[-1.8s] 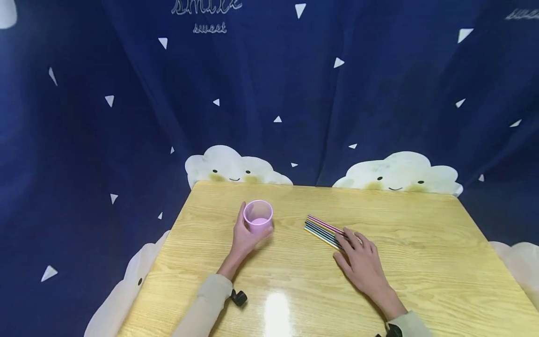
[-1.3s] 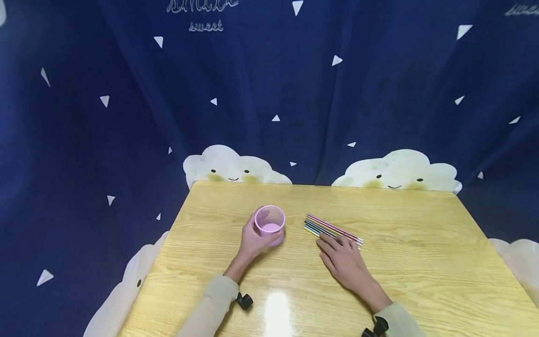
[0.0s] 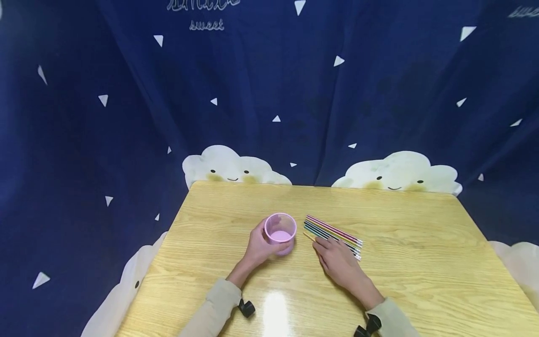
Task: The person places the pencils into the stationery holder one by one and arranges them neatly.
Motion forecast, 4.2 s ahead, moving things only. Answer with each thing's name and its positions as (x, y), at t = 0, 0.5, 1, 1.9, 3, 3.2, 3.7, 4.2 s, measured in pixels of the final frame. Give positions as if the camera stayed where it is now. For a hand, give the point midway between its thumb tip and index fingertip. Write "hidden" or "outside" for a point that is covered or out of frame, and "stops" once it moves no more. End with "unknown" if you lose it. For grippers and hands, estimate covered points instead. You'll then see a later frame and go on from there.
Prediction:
yellow pencil: (328, 249) (327, 250) (324, 250) (326, 235) (308, 203) (300, 205) (287, 213) (282, 219)
right hand: (317, 248) (319, 247) (316, 250) (322, 226) (310, 195) (303, 196) (290, 207) (283, 213)

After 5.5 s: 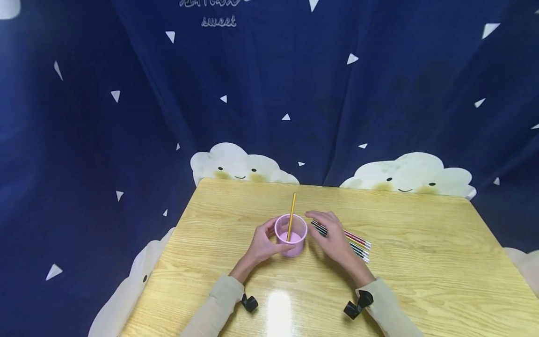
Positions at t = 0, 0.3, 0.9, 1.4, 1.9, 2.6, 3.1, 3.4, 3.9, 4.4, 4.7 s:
teal pencil: (340, 244) (340, 244) (340, 244) (338, 246) (339, 248) (335, 249) (334, 248) (332, 246) (330, 242) (331, 234) (328, 223)
right hand: (310, 221) (320, 231) (324, 240) (322, 241) (322, 242) (323, 243) (322, 241) (322, 239) (323, 230) (328, 221) (327, 208)

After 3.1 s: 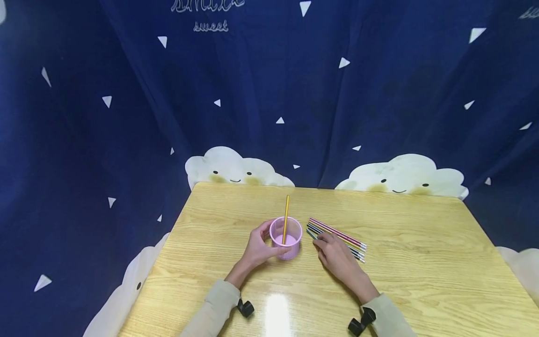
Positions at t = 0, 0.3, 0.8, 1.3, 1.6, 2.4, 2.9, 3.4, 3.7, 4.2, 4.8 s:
teal pencil: (329, 250) (328, 248) (325, 245) (326, 236) (323, 225) (306, 204) (296, 215) (293, 220) stops
right hand: (318, 244) (317, 241) (318, 233) (323, 223) (322, 211) (310, 196) (298, 206) (294, 212) (292, 213) (292, 216) (311, 221)

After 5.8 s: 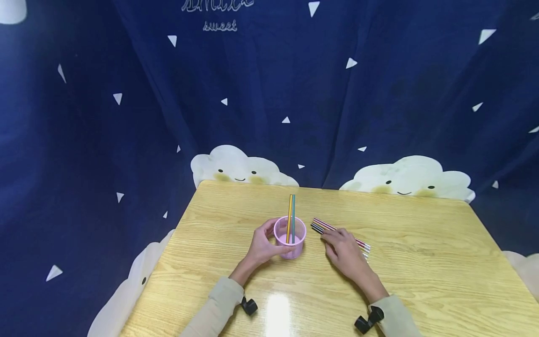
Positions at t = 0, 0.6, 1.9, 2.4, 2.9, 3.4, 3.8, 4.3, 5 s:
black striped pencil: (339, 245) (338, 246) (335, 251) (333, 249) (332, 244) (328, 234) (323, 221) (318, 203) (304, 210)
right hand: (325, 239) (323, 242) (322, 244) (321, 241) (323, 235) (327, 224) (325, 211) (322, 195) (307, 202)

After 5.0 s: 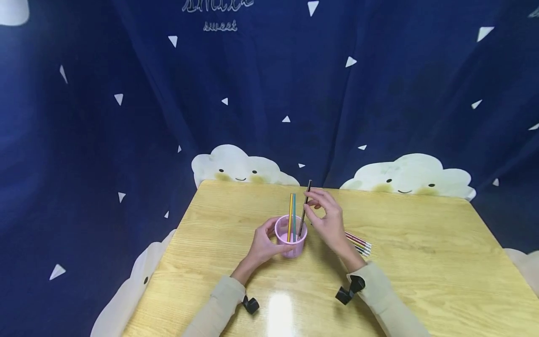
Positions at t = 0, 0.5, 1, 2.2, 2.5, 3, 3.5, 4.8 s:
black striped pencil: (305, 209) (300, 216) (299, 217) stops
right hand: (308, 201) (301, 208) (299, 209) (316, 221) (323, 228) (327, 237) (326, 240) (323, 243)

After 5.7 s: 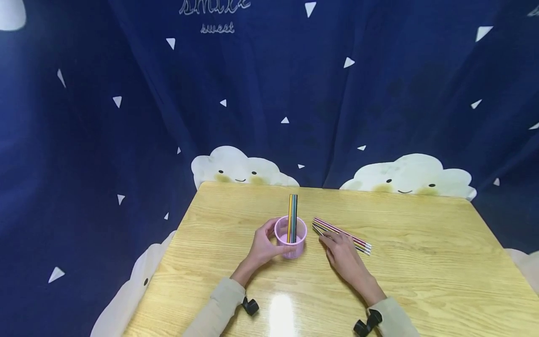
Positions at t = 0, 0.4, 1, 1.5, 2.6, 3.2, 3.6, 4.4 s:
dark navy pencil: (335, 249) (335, 247) (335, 245) (332, 238) (322, 214) (308, 209) (301, 217) (297, 219)
right hand: (325, 241) (324, 237) (327, 232) (330, 225) (324, 202) (310, 200) (302, 210) (300, 215)

